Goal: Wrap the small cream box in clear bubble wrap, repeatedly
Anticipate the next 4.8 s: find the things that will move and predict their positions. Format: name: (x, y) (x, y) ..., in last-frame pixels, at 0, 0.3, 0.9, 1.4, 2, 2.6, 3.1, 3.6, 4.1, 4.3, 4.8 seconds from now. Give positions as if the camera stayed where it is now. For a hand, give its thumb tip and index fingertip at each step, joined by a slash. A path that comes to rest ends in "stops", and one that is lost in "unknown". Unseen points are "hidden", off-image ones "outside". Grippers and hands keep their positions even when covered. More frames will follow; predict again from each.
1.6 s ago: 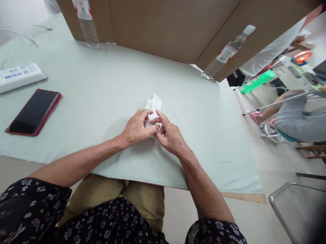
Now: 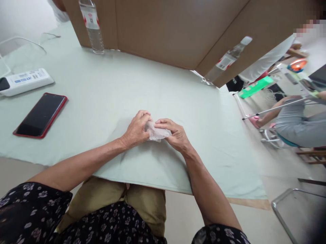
clear bubble wrap sheet: (157, 131) (155, 134) (157, 128) (157, 123) (158, 127) (159, 126) (158, 130) (157, 130) (154, 130) (156, 133) (155, 133)
left hand: (153, 131)/(153, 124) (152, 132)/(150, 127) (155, 133)/(156, 128) (155, 131)/(153, 117) (156, 133)/(160, 123) (156, 132)/(159, 130) (156, 130)/(156, 123) (158, 131)/(156, 125) (156, 134)/(156, 118) (158, 136)/(159, 118) (156, 131)/(158, 125)
right hand: (157, 132)/(153, 128) (154, 141)/(150, 125) (160, 124)/(159, 125) (157, 133)/(159, 128) (159, 129)/(158, 136) (162, 122)/(162, 118) (158, 141)/(158, 128) (157, 131)/(156, 129) (157, 129)/(156, 129) (161, 123)/(158, 125) (160, 124)/(159, 126)

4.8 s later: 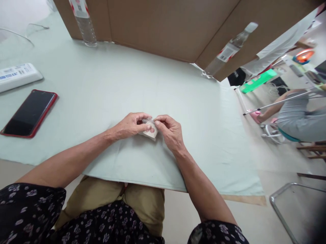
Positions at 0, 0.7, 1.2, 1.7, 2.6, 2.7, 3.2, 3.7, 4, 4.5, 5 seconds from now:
small cream box: (150, 131) (146, 126) (147, 125) (149, 125) (154, 121) (153, 122) (153, 122) (153, 134) (153, 135) (149, 140) (150, 137)
clear bubble wrap sheet: (150, 129) (146, 126) (147, 125) (149, 125) (153, 121) (152, 121) (151, 120) (158, 128) (157, 128) (156, 127) (153, 124)
left hand: (151, 127)/(154, 121) (146, 120)/(149, 116) (145, 119)/(147, 113) (146, 128)/(148, 108) (147, 122)/(146, 106) (148, 126)/(147, 106) (149, 125)/(150, 109) (151, 135)/(156, 114) (153, 131)/(151, 127) (153, 127)/(156, 124) (147, 119)/(152, 116)
right hand: (155, 120)/(154, 123) (147, 129)/(145, 121) (151, 128)/(156, 117) (147, 133)/(153, 109) (153, 127)/(156, 109) (151, 127)/(156, 109) (155, 124)/(154, 123) (180, 109)/(175, 114) (177, 111)/(173, 110) (171, 112)/(175, 107) (159, 121)/(160, 122)

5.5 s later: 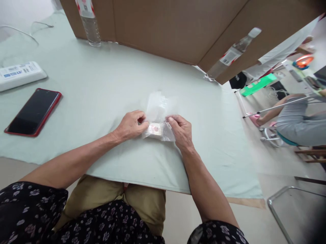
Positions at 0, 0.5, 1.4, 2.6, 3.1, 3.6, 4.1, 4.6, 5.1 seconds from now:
small cream box: (155, 130) (155, 123) (155, 123) (155, 123) (195, 119) (161, 120) (155, 124) stops
clear bubble wrap sheet: (158, 119) (160, 112) (154, 125) (152, 126) stops
left hand: (148, 124)/(145, 124) (134, 109)/(136, 101) (147, 132)/(152, 115) (148, 138)/(149, 115) (148, 134)/(151, 116) (148, 135)/(148, 117) (145, 129)/(147, 116) (140, 120)/(143, 116) (140, 122)/(144, 117)
right hand: (169, 118)/(166, 119) (187, 113)/(188, 108) (158, 129)/(160, 116) (155, 146)/(155, 121) (188, 119)/(199, 107) (161, 125)/(163, 112) (155, 130)/(155, 115) (156, 130)/(155, 117) (155, 132)/(154, 117)

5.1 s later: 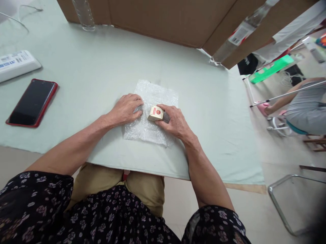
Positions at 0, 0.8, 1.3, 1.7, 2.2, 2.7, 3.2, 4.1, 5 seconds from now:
small cream box: (156, 114) (156, 113) (153, 115) (152, 119) (147, 118) hidden hidden hidden hidden
clear bubble wrap sheet: (151, 113) (155, 102) (155, 103) (155, 109) (155, 105) (152, 106) (153, 104) (163, 106) (162, 114)
left hand: (140, 112)/(144, 107) (153, 119)/(152, 111) (152, 113)/(146, 116) (150, 116)/(144, 116) (145, 115)/(139, 114) (133, 115)/(125, 110) (140, 115)/(137, 114) (148, 117)/(152, 116) (152, 122)/(156, 119)
right hand: (156, 121)/(154, 106) (162, 120)/(160, 122) (157, 113)/(158, 116) (160, 113)/(160, 114) (149, 123)/(146, 119) (145, 122)/(145, 118) (146, 122)/(147, 118) (153, 123)/(151, 123) (166, 119)/(176, 105)

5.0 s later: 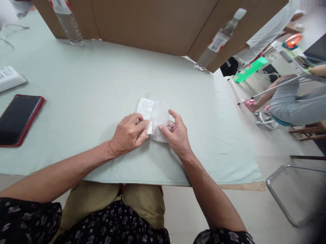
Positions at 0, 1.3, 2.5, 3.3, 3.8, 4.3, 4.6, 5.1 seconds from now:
clear bubble wrap sheet: (154, 120) (145, 116) (145, 132) (147, 127) (146, 123) (146, 125) stops
left hand: (145, 129)/(149, 126) (144, 126)/(146, 117) (146, 129)/(143, 125) (144, 132)/(145, 126) (145, 132)/(147, 121) (146, 133)/(148, 123) (145, 133)/(149, 125) (143, 134)/(151, 124)
right hand: (158, 125)/(167, 111) (156, 115)/(161, 108) (147, 135)/(140, 127) (147, 126)/(144, 122) (146, 133)/(149, 124) (142, 136)/(146, 118) (140, 138)/(141, 124) (145, 142)/(153, 111)

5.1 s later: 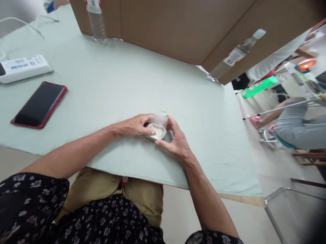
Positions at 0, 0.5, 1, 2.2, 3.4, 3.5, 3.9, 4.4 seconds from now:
small cream box: (156, 133) (154, 131) (151, 134) (151, 132) (151, 128) (152, 127) (152, 126) (153, 124)
clear bubble wrap sheet: (157, 127) (156, 127) (154, 129) (151, 131) (151, 127) (152, 127) (152, 126) (153, 124)
left hand: (155, 133)/(163, 125) (153, 132)/(160, 123) (154, 133)/(159, 127) (155, 124)/(157, 124) (151, 126)/(154, 119) (150, 124)/(153, 115) (148, 133)/(157, 111) (148, 129)/(159, 109)
right hand: (155, 142)/(166, 114) (156, 133)/(163, 115) (160, 129)/(162, 118) (151, 138)/(152, 131) (153, 134)/(152, 123) (158, 132)/(157, 123) (158, 128)/(155, 125) (159, 119)/(156, 120)

